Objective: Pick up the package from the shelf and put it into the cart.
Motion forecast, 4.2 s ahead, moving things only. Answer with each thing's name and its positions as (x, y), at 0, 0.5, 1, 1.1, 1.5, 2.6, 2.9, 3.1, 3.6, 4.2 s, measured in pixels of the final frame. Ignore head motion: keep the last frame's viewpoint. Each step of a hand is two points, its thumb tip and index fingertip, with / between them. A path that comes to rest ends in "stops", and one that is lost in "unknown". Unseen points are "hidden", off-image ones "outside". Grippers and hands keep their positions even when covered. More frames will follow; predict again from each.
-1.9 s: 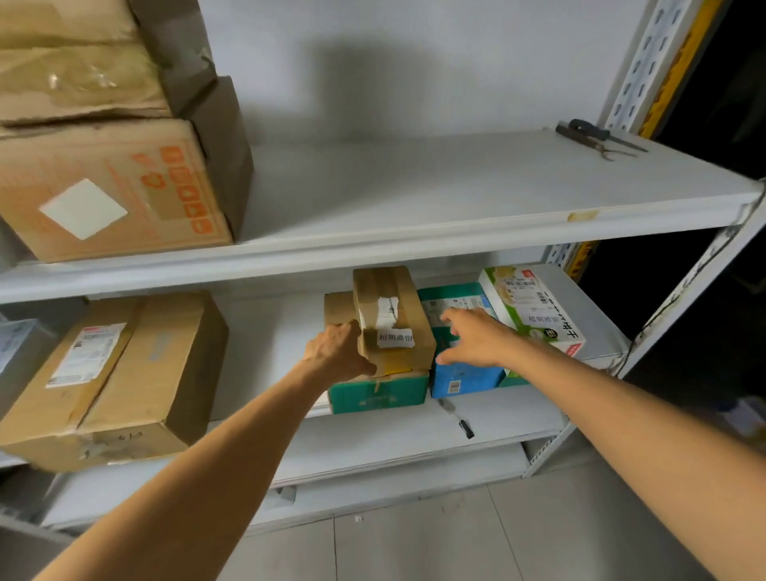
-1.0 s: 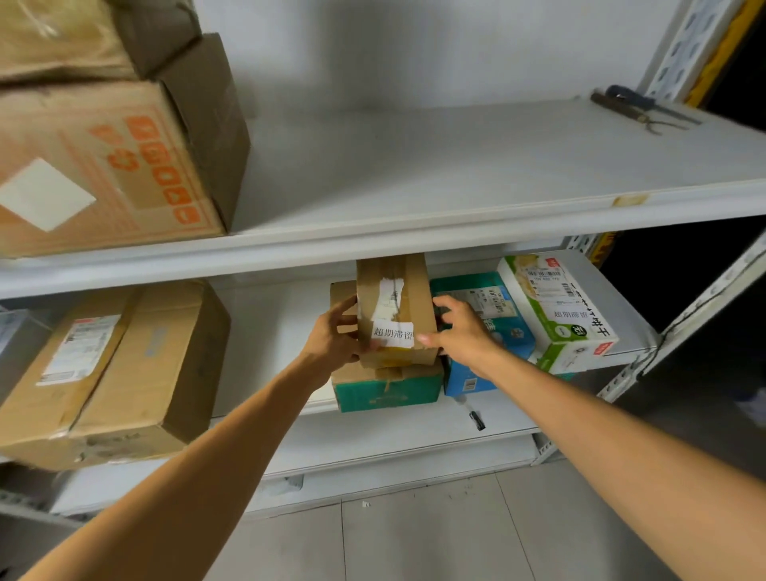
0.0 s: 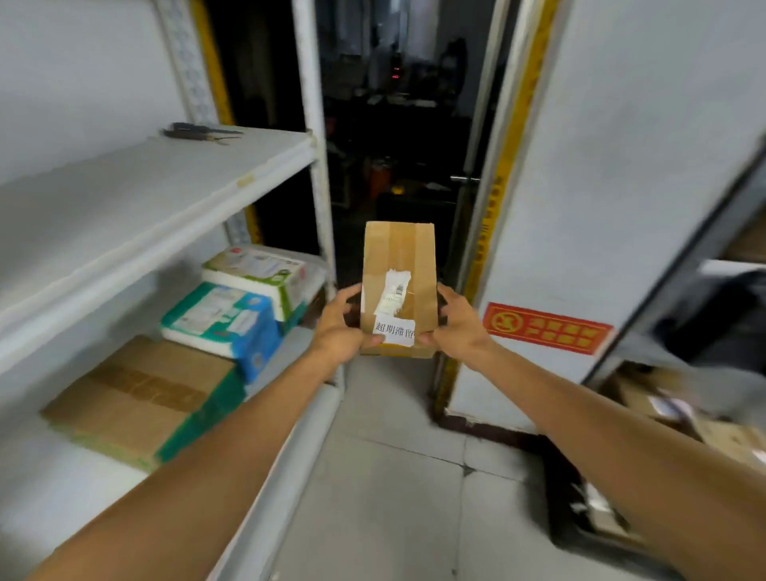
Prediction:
small brown box with torn white label: (399, 287) (682, 319) outside outside outside (668, 442) (669, 441) (680, 433) (673, 432) (673, 432)
left hand: (385, 343)/(365, 289) (636, 356)/(640, 302) (744, 372)/(764, 332) (744, 364)/outside (732, 369)/(762, 348) (633, 429)/(655, 424) (634, 429)/(656, 423) (660, 423)/(674, 419) outside outside
right hand: (411, 339)/(422, 296) (672, 372)/(732, 337) outside outside outside (664, 453)/(672, 460) (661, 452)/(674, 460) (673, 443)/(694, 452) outside outside

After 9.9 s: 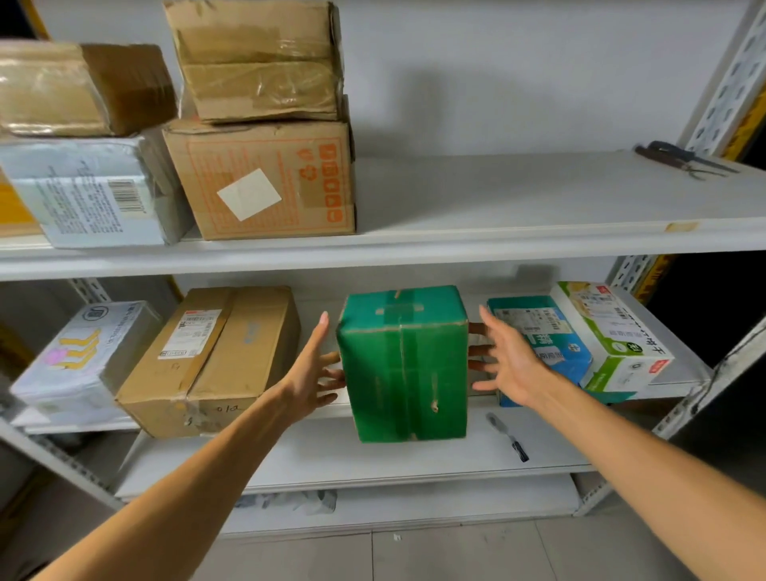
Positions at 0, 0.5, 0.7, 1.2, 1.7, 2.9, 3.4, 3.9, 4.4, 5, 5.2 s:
taped brown box with green sides: (405, 363) (402, 346) (391, 340) (372, 344) (371, 341) (384, 340) (384, 340) (384, 340) (384, 340) (384, 340) hidden
white and lime green carton: (614, 335) (614, 335) (614, 335) (614, 335) (614, 335) (614, 335) (614, 335) (612, 331) (629, 320) (708, 356) outside
left hand: (326, 320)/(354, 360) (366, 380)/(348, 355) (355, 374)/(346, 345) (339, 364)/(335, 339) (339, 359)/(323, 322) (539, 373)/(533, 345) (562, 352)/(540, 330) (615, 341)/(595, 328) (625, 342)/(613, 312) (690, 374)/(694, 339) (757, 437)/outside
right hand: (470, 310)/(464, 333) (450, 375)/(451, 339) (437, 374)/(436, 340) (398, 360)/(413, 343) (395, 355)/(412, 342) (609, 374)/(613, 362) (643, 339)/(636, 317) (636, 343)/(647, 317) (656, 357)/(645, 315) (719, 393)/(741, 356) outside

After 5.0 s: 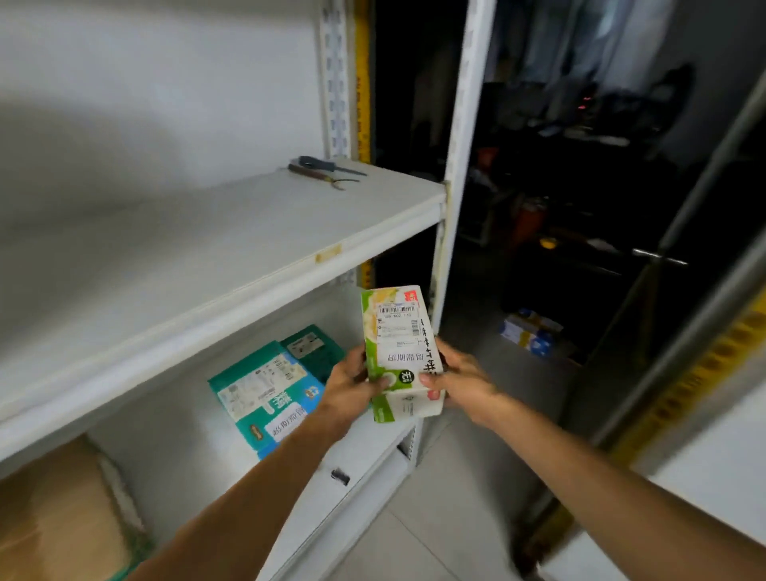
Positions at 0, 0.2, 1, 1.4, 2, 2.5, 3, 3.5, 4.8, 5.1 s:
white and lime green carton: (401, 352) (466, 381) outside hidden hidden outside outside outside stops
left hand: (394, 381)/(385, 344) (447, 421)/(452, 369) outside outside unknown
right hand: (419, 383)/(420, 339) (480, 425)/(483, 375) outside unknown

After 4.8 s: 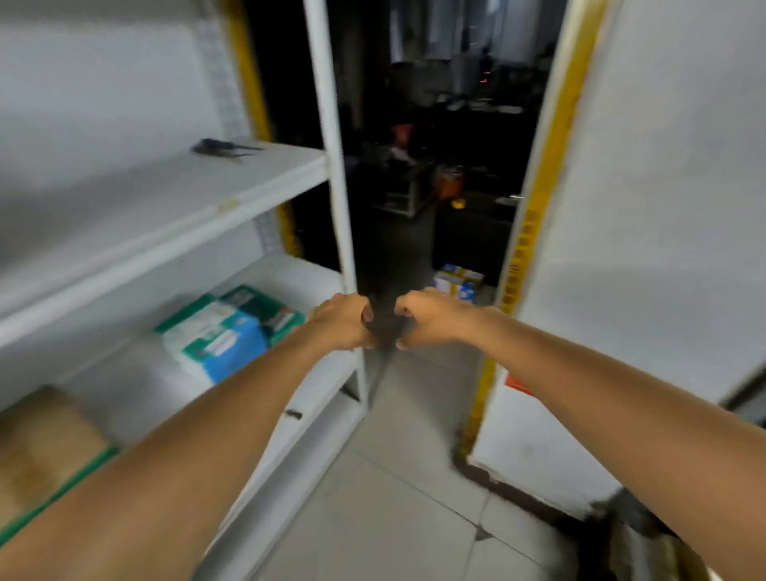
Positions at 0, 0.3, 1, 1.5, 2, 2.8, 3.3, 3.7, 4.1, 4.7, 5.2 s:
teal and blue box: (213, 339) (213, 339) (213, 339) (213, 339) (222, 334) (182, 326) (188, 354) (328, 351) (562, 403) outside outside
left hand: (378, 344)/(370, 324) (257, 396)/(249, 374) (210, 370)/(190, 359) (215, 364)/(192, 358) (215, 354)/(186, 355) (161, 357)/(134, 339) (157, 386)/(148, 353) (300, 377)/(299, 334) (516, 408)/(524, 357) outside outside
right hand: (395, 347)/(396, 318) (284, 378)/(284, 344) (254, 338)/(245, 315) (246, 324)/(240, 311) (243, 329)/(230, 313) (214, 334)/(202, 304) (221, 374)/(219, 329) (350, 383)/(374, 332) (581, 455)/(626, 416) outside outside

